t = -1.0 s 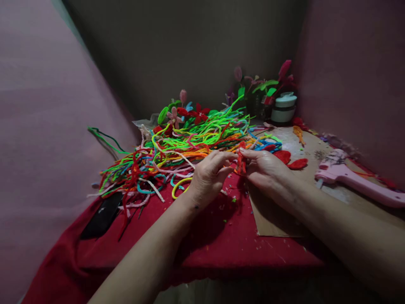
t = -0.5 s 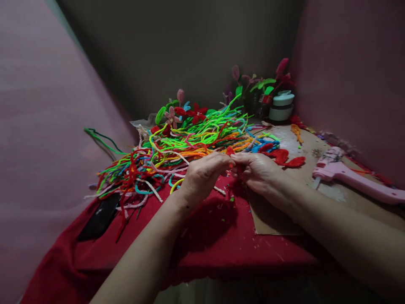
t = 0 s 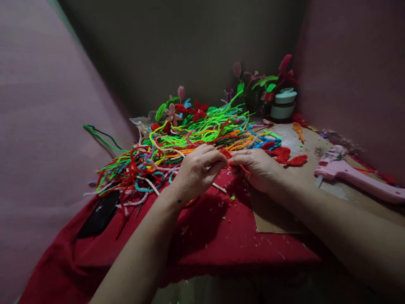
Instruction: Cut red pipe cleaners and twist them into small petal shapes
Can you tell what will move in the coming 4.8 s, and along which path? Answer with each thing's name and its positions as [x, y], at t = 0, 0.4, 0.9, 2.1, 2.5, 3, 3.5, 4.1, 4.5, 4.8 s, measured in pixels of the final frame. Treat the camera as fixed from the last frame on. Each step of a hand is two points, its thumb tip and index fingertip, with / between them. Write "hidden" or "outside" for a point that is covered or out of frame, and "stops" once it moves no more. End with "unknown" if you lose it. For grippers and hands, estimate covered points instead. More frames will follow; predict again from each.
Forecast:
left hand: [225, 163]/[227, 166] [221, 167]/[222, 172] [222, 172]/[222, 175] [226, 160]/[220, 153] [232, 162]/[222, 167] [227, 163]/[222, 168] [227, 164]/[230, 169] [230, 163]/[227, 166] [229, 165]/[228, 166] [234, 170]/[229, 163]
right hand: [230, 164]/[233, 165] [227, 167]/[232, 167] [228, 169]/[226, 173] [228, 162]/[234, 165] [228, 165]/[231, 166] [228, 160]/[231, 160] [227, 154]/[231, 160] [226, 160]/[230, 162] [228, 164]/[228, 163] [229, 161]/[230, 162]

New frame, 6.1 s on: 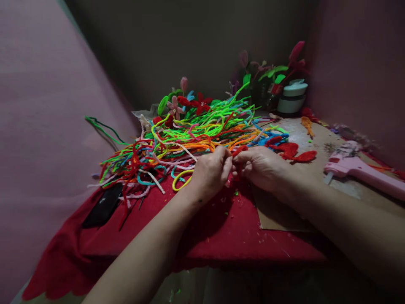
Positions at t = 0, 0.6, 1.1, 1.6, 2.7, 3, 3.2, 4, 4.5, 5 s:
red pipe cleaner petal: [238, 152] [237, 155] [226, 147] [227, 143] [231, 145] [235, 149] [234, 151] [230, 149] [225, 152] [229, 155]
left hand: [230, 159]/[230, 162] [228, 163]/[227, 164] [220, 156]/[223, 160] [224, 156]/[225, 161] [228, 157]/[229, 157] [231, 163]/[231, 164] [229, 164]/[229, 163] [234, 156]/[230, 159] [233, 157]/[229, 155] [232, 153]/[230, 153]
right hand: [234, 163]/[236, 161] [233, 170]/[239, 170] [229, 156]/[234, 162] [231, 148]/[236, 149] [233, 143]/[238, 146] [233, 143]/[238, 150] [232, 143]/[238, 151] [227, 149]/[229, 152] [224, 157]/[229, 170] [223, 166]/[227, 173]

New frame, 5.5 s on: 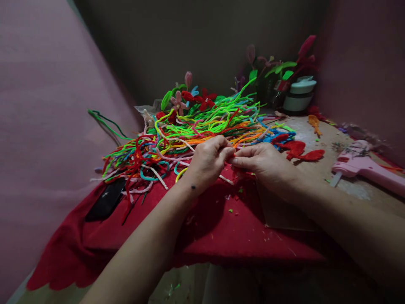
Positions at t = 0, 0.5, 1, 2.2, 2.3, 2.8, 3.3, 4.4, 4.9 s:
red pipe cleaner petal: [234, 153] [236, 155] [233, 149] [232, 152] [233, 153] [232, 150] [234, 151] [255, 141] [256, 141]
scissors with red and yellow handles: [183, 176] [183, 176] [183, 176] [183, 176] [183, 176] hidden hidden [203, 165] [210, 155]
left hand: [232, 150]/[230, 156] [235, 151]/[233, 156] [238, 150]/[231, 156] [236, 148]/[232, 155] [236, 148]/[230, 156] [235, 143]/[233, 151] [233, 145]/[233, 149] [200, 175]/[200, 162] [206, 170]/[211, 151]
right hand: [228, 162]/[233, 172] [226, 161]/[239, 173] [228, 159]/[236, 173] [230, 162]/[240, 172] [230, 162]/[242, 171] [230, 157]/[239, 166] [232, 159]/[231, 160] [254, 146]/[265, 148] [254, 147]/[265, 148]

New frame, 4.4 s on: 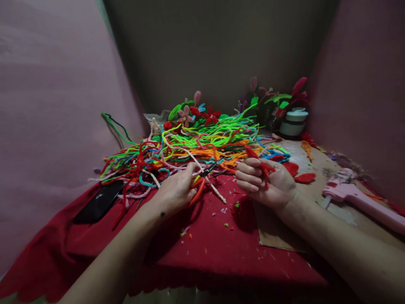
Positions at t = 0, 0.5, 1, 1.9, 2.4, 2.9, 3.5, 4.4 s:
red pipe cleaner petal: [254, 159] [256, 159] [256, 168] [248, 166] [241, 159] [240, 160] [236, 164] [243, 160]
scissors with red and yellow handles: [203, 176] [212, 167] [222, 169] [219, 169] [215, 183] [211, 199] stops
left hand: [199, 185]/[201, 172] [206, 181]/[213, 163] [211, 179]/[218, 160] [211, 181]/[217, 168] [211, 191]/[212, 185] [230, 167]/[231, 168] [226, 174]/[229, 179] [237, 176]/[238, 178]
right hand: [254, 163]/[263, 166] [254, 164]/[263, 166] [249, 166]/[258, 170] [245, 169]/[254, 172] [241, 163]/[242, 162] [236, 168]/[239, 169] [233, 173]/[238, 179] [236, 164]/[240, 169]

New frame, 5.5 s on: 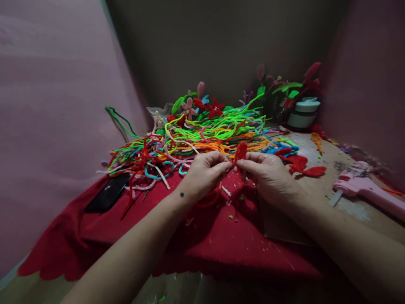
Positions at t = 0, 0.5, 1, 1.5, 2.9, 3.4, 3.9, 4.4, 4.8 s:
red pipe cleaner petal: [240, 155] [234, 159] [232, 163] [230, 163] [236, 166] [238, 161] [232, 165] [242, 160] [243, 160]
left hand: [231, 164]/[228, 172] [235, 163]/[231, 165] [235, 172]/[230, 169] [236, 167]/[233, 165] [236, 159]/[235, 167] [239, 152]/[236, 163] [233, 156]/[230, 165] [243, 166]/[234, 170] [243, 168]/[237, 166]
right hand: [236, 163]/[238, 168] [232, 170]/[234, 176] [232, 172]/[237, 183] [230, 175]/[236, 188] [232, 175]/[240, 192] [234, 168]/[241, 181] [229, 172]/[235, 179] [236, 164]/[238, 163] [236, 163]/[239, 165]

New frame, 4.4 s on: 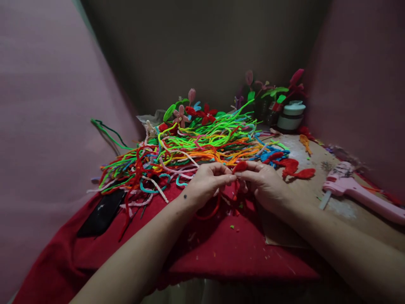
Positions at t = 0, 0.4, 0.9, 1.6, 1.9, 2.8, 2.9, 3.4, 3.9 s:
red pipe cleaner petal: [239, 168] [240, 169] [241, 171] [244, 172] [245, 170] [245, 171] [244, 169] [240, 169] [272, 158]
left hand: [241, 177]/[232, 180] [242, 179]/[235, 176] [232, 179]/[233, 181] [236, 179]/[232, 187] [232, 179]/[229, 180] [232, 181]/[228, 191] [233, 180]/[230, 190] [232, 177]/[226, 189] [252, 152]/[248, 160]
right hand: [234, 175]/[236, 174] [234, 173]/[237, 175] [232, 177]/[240, 186] [236, 174]/[237, 179] [235, 174]/[246, 180] [234, 173]/[240, 180] [234, 172]/[238, 179] [239, 166]/[235, 172] [221, 207]/[227, 213]

